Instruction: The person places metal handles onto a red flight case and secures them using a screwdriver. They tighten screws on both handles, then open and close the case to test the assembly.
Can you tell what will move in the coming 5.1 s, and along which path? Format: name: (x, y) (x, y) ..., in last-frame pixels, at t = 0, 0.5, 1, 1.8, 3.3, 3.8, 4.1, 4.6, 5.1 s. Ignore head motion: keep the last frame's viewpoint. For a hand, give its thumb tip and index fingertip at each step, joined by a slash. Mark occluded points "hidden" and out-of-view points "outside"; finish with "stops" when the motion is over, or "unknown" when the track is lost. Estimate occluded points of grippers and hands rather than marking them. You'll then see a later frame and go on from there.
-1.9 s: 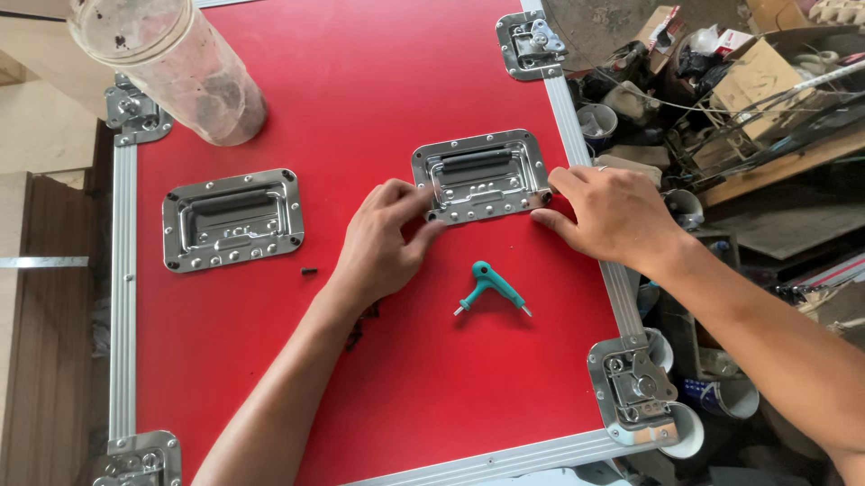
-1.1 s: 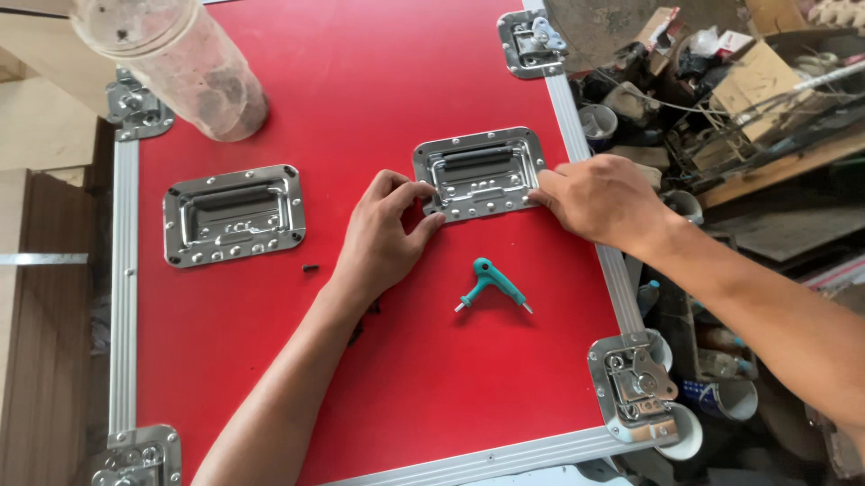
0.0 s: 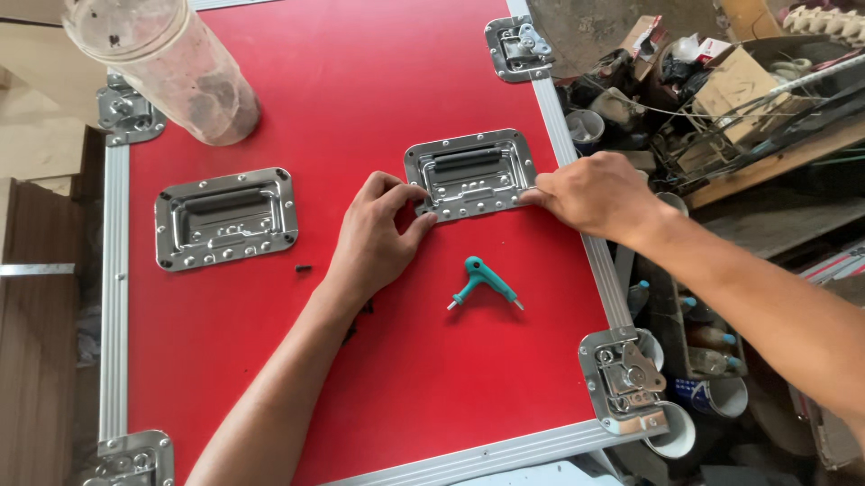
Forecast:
small black screw: hidden hidden hidden hidden hidden hidden hidden (379, 264) (413, 148)
left hand: (434, 226)/(426, 202) (434, 225)/(424, 202) (435, 226)/(426, 203) (430, 225)/(420, 208) (353, 268)/(354, 220) (350, 283)/(349, 245) (357, 284)/(358, 255) (381, 278)/(385, 264) (415, 158)/(418, 146)
right hand: (527, 204)/(564, 203) (528, 199)/(555, 203) (532, 202)/(558, 201) (528, 200)/(561, 208) (529, 196)/(554, 198) (526, 199)/(559, 198) (531, 195)/(555, 200) (502, 206)/(523, 203) (380, 314)/(389, 299)

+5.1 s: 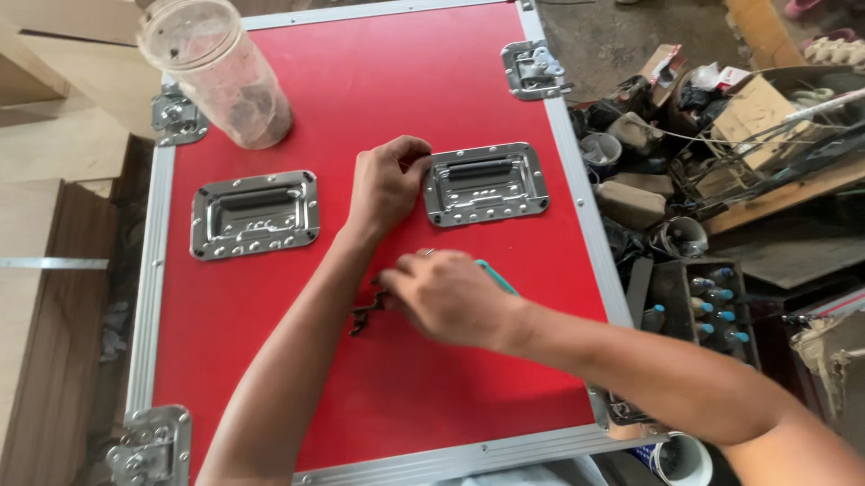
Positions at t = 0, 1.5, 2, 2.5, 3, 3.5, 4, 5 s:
small black screw: hidden (395, 279) (451, 204) (527, 142) (517, 143) stops
right hand: (389, 309)/(398, 296) (409, 300)/(402, 288) (471, 218)/(454, 211) (540, 149)/(530, 144) (533, 153)/(527, 157) (522, 153)/(529, 150) (521, 154)/(536, 155) (527, 158)/(538, 152)

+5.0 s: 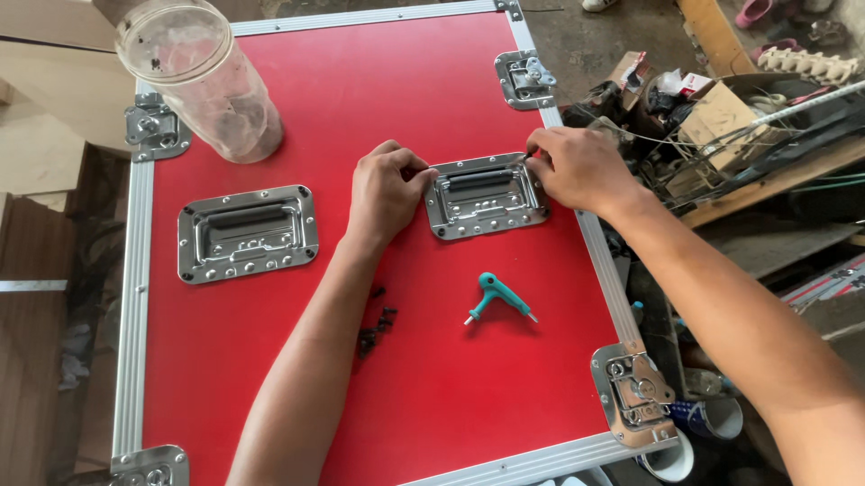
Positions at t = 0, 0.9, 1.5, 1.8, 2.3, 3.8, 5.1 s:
handful of black screws: (369, 336) (369, 336) (369, 336) (369, 336) (369, 336) (375, 326) (361, 169)
left hand: (433, 181)/(426, 175) (433, 181)/(426, 173) (436, 183)/(416, 151) (434, 180)/(420, 151) (430, 183)/(438, 178) (251, 121)/(294, 108) (261, 323)/(270, 296)
right hand: (526, 168)/(536, 162) (513, 165)/(545, 168) (511, 159)/(537, 164) (507, 162)/(540, 170) (509, 158)/(542, 171) (351, 370)/(328, 283) (326, 153)/(330, 183)

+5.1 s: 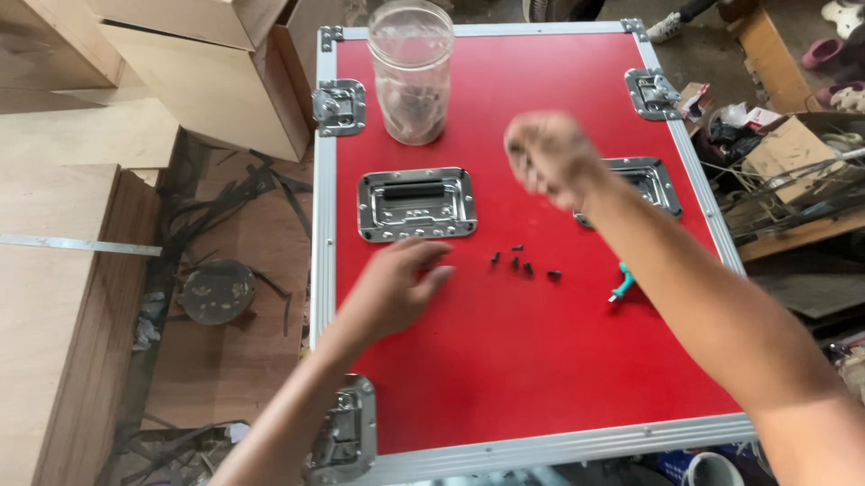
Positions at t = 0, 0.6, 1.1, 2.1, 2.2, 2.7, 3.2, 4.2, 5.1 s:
teal hex key: (629, 277) (629, 277) (629, 277) (629, 277) (629, 277) (629, 277) (629, 277) (494, 138) (468, 140)
handful of black screws: (527, 155) (408, 11) hidden hidden hidden hidden hidden hidden hidden
few black screws: (511, 259) (507, 263) (519, 266) (485, 245) (485, 246) (444, 112) (361, 30) hidden hidden
few black screws: (553, 274) (553, 274) (554, 275) (508, 276) (500, 290) (492, 296) outside hidden hidden
left hand: (450, 275)/(451, 255) (501, 269)/(502, 275) (514, 273)/(520, 270) (479, 266)/(482, 262) (476, 270)/(480, 261) (446, 161)/(453, 145) (370, 41)/(384, 55) (377, 241)/(373, 237) (374, 241)/(370, 235)
right hand: (513, 137)/(514, 163) (371, 10)/(411, 28) (551, 298)/(558, 274) (502, 296)/(513, 291) (495, 307)/(503, 300) (498, 303)/(505, 311) (439, 24)/(460, 9) (498, 141)/(504, 129) (462, 142)/(456, 129)

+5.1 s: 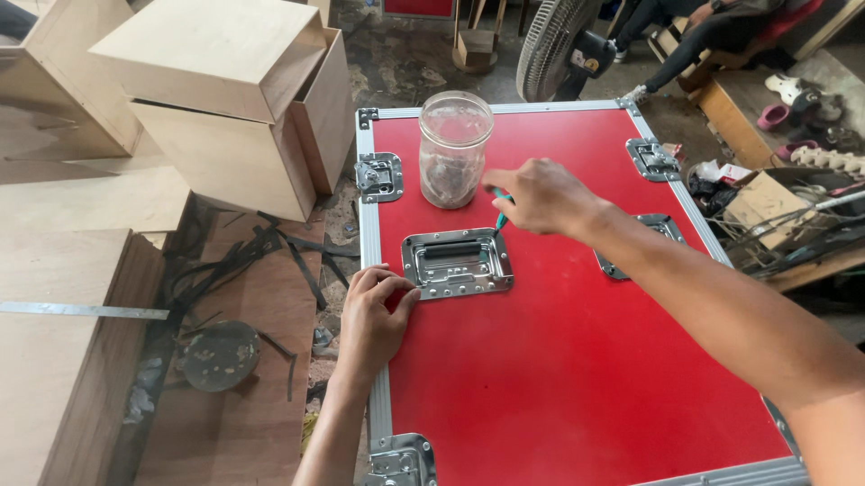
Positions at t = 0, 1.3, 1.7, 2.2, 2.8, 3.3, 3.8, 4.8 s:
right hand: (497, 208)/(490, 196) (495, 205)/(503, 181) (518, 244)/(547, 251) (506, 222)/(538, 231) (539, 243)/(519, 210) (494, 196)/(515, 196) (532, 254)/(536, 253) (495, 218)/(499, 199)

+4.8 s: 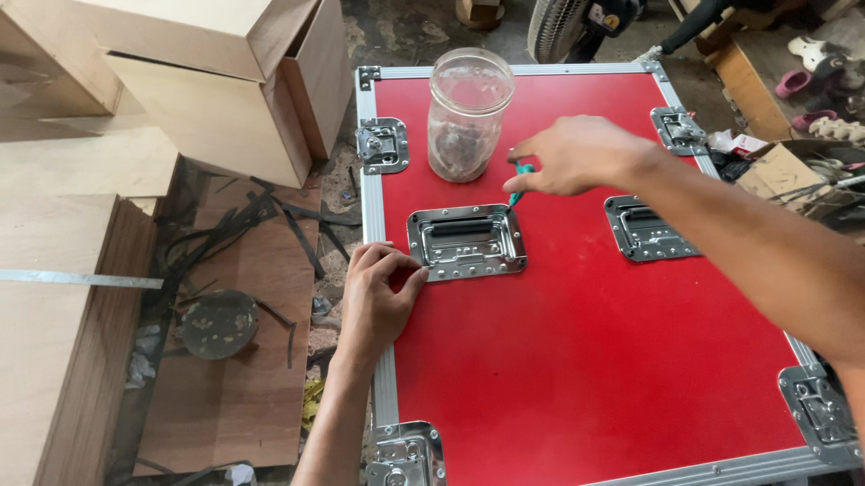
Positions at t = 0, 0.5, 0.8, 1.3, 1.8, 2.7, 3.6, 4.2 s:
teal hex key: (522, 177) (523, 180) (523, 182) (515, 192) (517, 176) (518, 179) (517, 200) (512, 197)
right hand: (509, 192)/(513, 170) (527, 193)/(553, 193) (516, 200)/(522, 181) (518, 212)/(537, 190) (518, 209)/(510, 162) (534, 189)/(526, 170) (514, 197)/(531, 190) (472, 200)/(515, 194)

